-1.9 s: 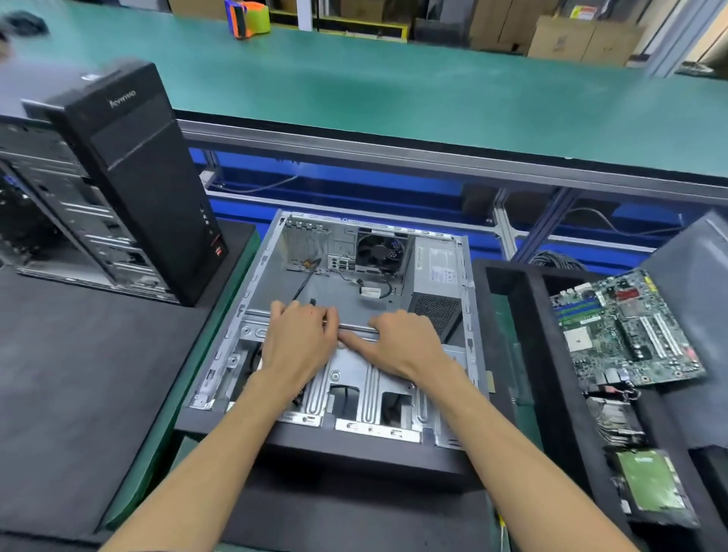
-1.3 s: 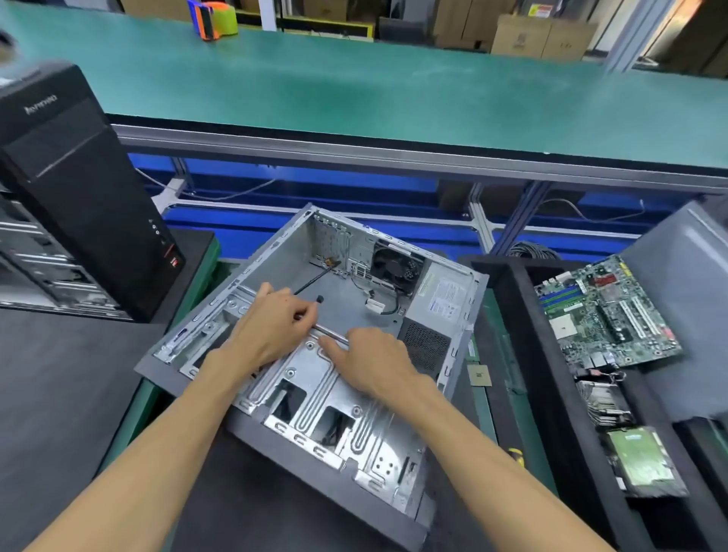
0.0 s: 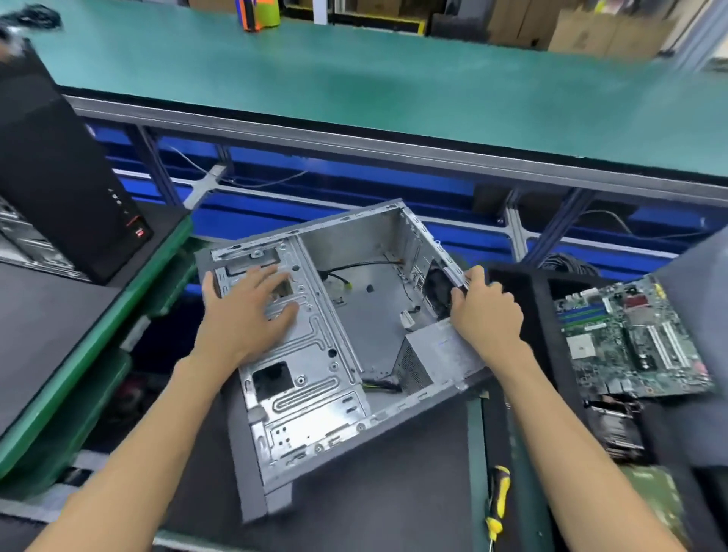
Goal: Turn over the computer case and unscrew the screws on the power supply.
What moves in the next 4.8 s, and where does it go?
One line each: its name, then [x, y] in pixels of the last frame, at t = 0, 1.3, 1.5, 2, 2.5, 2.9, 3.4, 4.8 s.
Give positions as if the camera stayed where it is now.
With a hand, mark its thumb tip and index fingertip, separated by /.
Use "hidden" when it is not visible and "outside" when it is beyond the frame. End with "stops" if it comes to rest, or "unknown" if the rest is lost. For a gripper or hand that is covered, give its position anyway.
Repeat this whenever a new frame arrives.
open metal computer case: [341, 341] [342, 321] [343, 325] [339, 323] [336, 313] [334, 296] [329, 292] [343, 277]
left hand: [296, 299]/[288, 271] [327, 344]/[315, 276] [335, 340]/[319, 297] [334, 347]/[331, 362] [306, 322]/[308, 336] [282, 293]/[287, 310] [294, 301]/[300, 324] [381, 345]/[343, 327]
right hand: [459, 289]/[474, 279] [461, 317]/[469, 275] [440, 314]/[426, 310] [437, 299]/[427, 316] [439, 287]/[449, 316] [426, 285]/[439, 317] [427, 291]/[419, 318] [446, 289]/[446, 307]

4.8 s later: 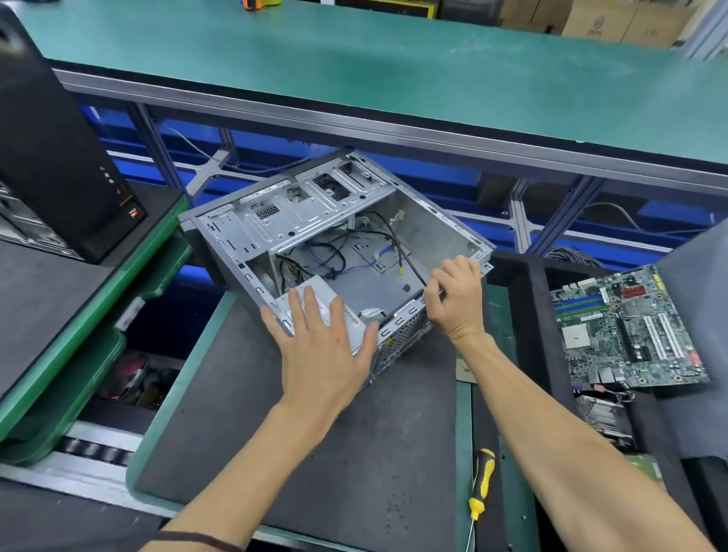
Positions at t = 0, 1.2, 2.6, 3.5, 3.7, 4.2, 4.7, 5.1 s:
open metal computer case: [336, 256] [360, 272] [356, 285] stops
yellow and black screwdriver: [477, 504] [477, 504] [475, 502] [371, 428] [334, 412] [229, 354] [195, 356] [186, 382]
left hand: [369, 323]/[334, 306] [286, 296]/[296, 288] [417, 437]/[427, 442] [371, 422]/[371, 432] [329, 404]/[328, 437] [226, 367]/[236, 369] [171, 373]/[175, 378] [167, 401]/[167, 410]
right hand: [437, 272]/[437, 290] [436, 302]/[436, 323] [482, 476]/[508, 470] [374, 450]/[367, 424] [334, 437]/[336, 409] [237, 325]/[223, 324] [275, 280]/[280, 256] [277, 282]/[282, 258]

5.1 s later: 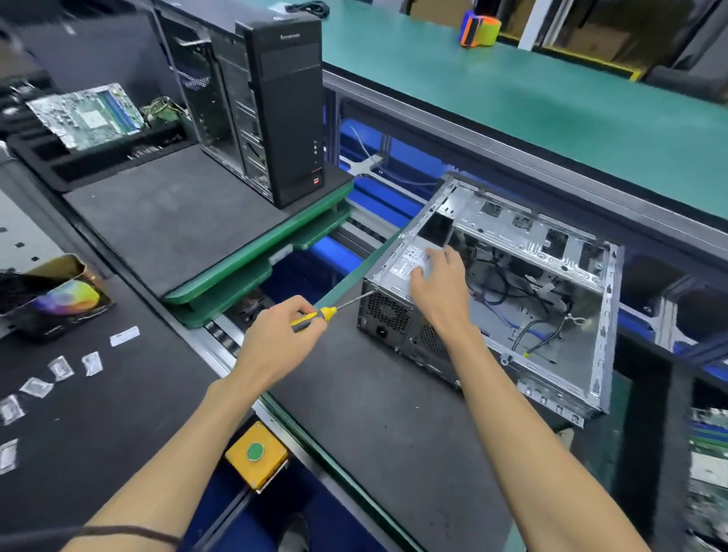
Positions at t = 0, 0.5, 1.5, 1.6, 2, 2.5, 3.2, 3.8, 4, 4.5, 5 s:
yellow and black screwdriver: [329, 313] [331, 316] [339, 326] [339, 326] [341, 321] [341, 329] stops
left hand: [320, 318]/[315, 325] [323, 323]/[319, 327] [338, 323]/[347, 343] [339, 325]/[349, 348] [343, 318]/[329, 340] [347, 320]/[339, 340] [344, 322]/[348, 343] [345, 318]/[349, 342] [352, 321]/[340, 336] [355, 322]/[350, 336] [359, 332]/[350, 346]
right hand: [421, 268]/[430, 252] [421, 268]/[431, 249] [416, 269]/[425, 255] [415, 269]/[425, 257] [421, 277]/[431, 256] [425, 282]/[434, 274] [406, 320]/[431, 270] [414, 327]/[432, 271] stops

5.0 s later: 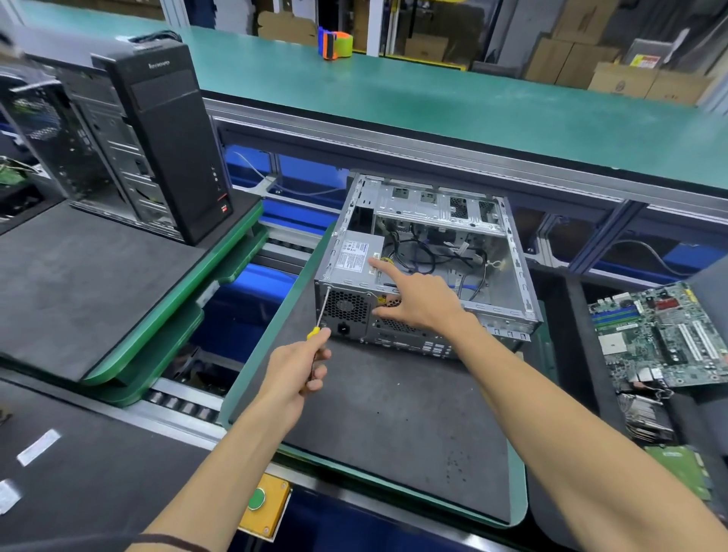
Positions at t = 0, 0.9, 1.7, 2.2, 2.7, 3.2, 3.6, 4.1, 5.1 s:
left hand: [328, 331]/[324, 348] [328, 325]/[318, 338] [315, 322]/[311, 344] [323, 327]/[307, 347] [325, 333]/[311, 351] [311, 326]/[312, 340] [318, 330]/[311, 347] [320, 332]/[317, 342] [310, 325]/[325, 346]

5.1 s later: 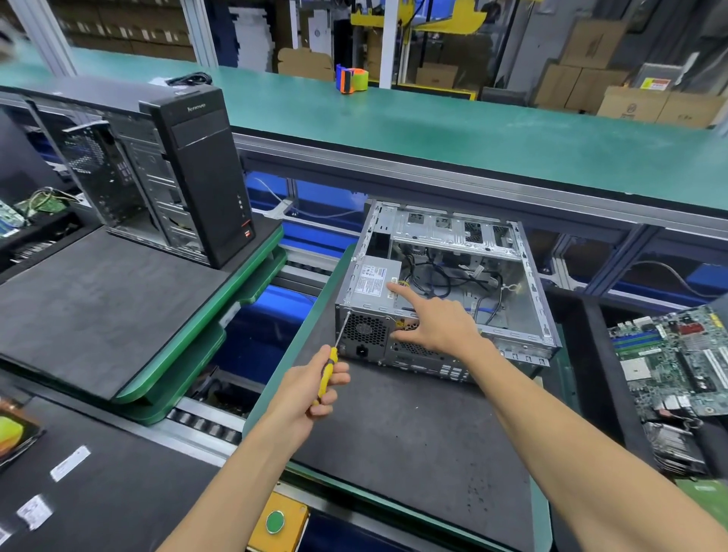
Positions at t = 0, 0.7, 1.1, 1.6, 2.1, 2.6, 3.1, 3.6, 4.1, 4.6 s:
left hand: [332, 349]/[346, 369] [343, 353]/[331, 370] [343, 346]/[327, 367] [340, 347]/[330, 366] [340, 346]/[329, 365] [346, 354]/[342, 365] [341, 349]/[334, 366] [339, 350]/[333, 366] [338, 348]/[333, 367] [332, 345]/[336, 364]

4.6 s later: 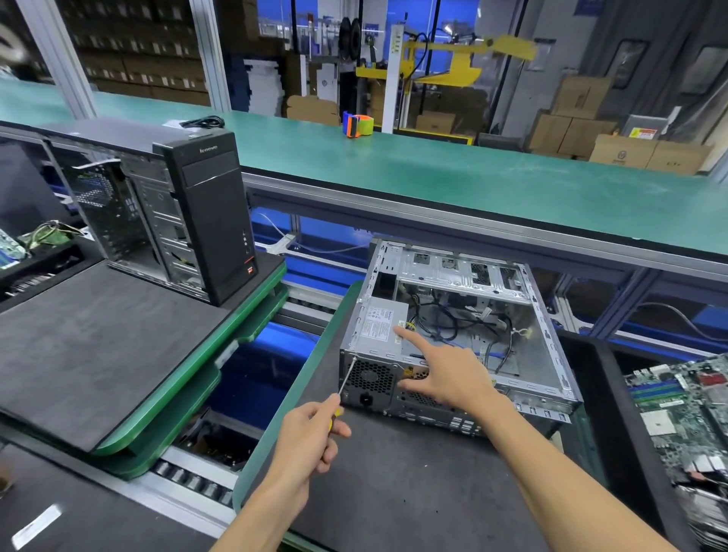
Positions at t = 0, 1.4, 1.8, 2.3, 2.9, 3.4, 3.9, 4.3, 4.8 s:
left hand: [336, 395]/[340, 416] [340, 398]/[338, 419] [347, 403]/[339, 417] [347, 406]/[332, 414] [332, 395]/[336, 414] [331, 393]/[337, 416] [326, 395]/[346, 419] [331, 393]/[342, 416] [337, 397]/[337, 414]
right hand: [398, 381]/[397, 323] [398, 382]/[399, 325] [398, 382]/[399, 324] [398, 384]/[399, 325] [399, 383]/[399, 325] [399, 382]/[400, 324] [399, 383]/[399, 324] [389, 381]/[397, 322] [351, 367]/[340, 372]

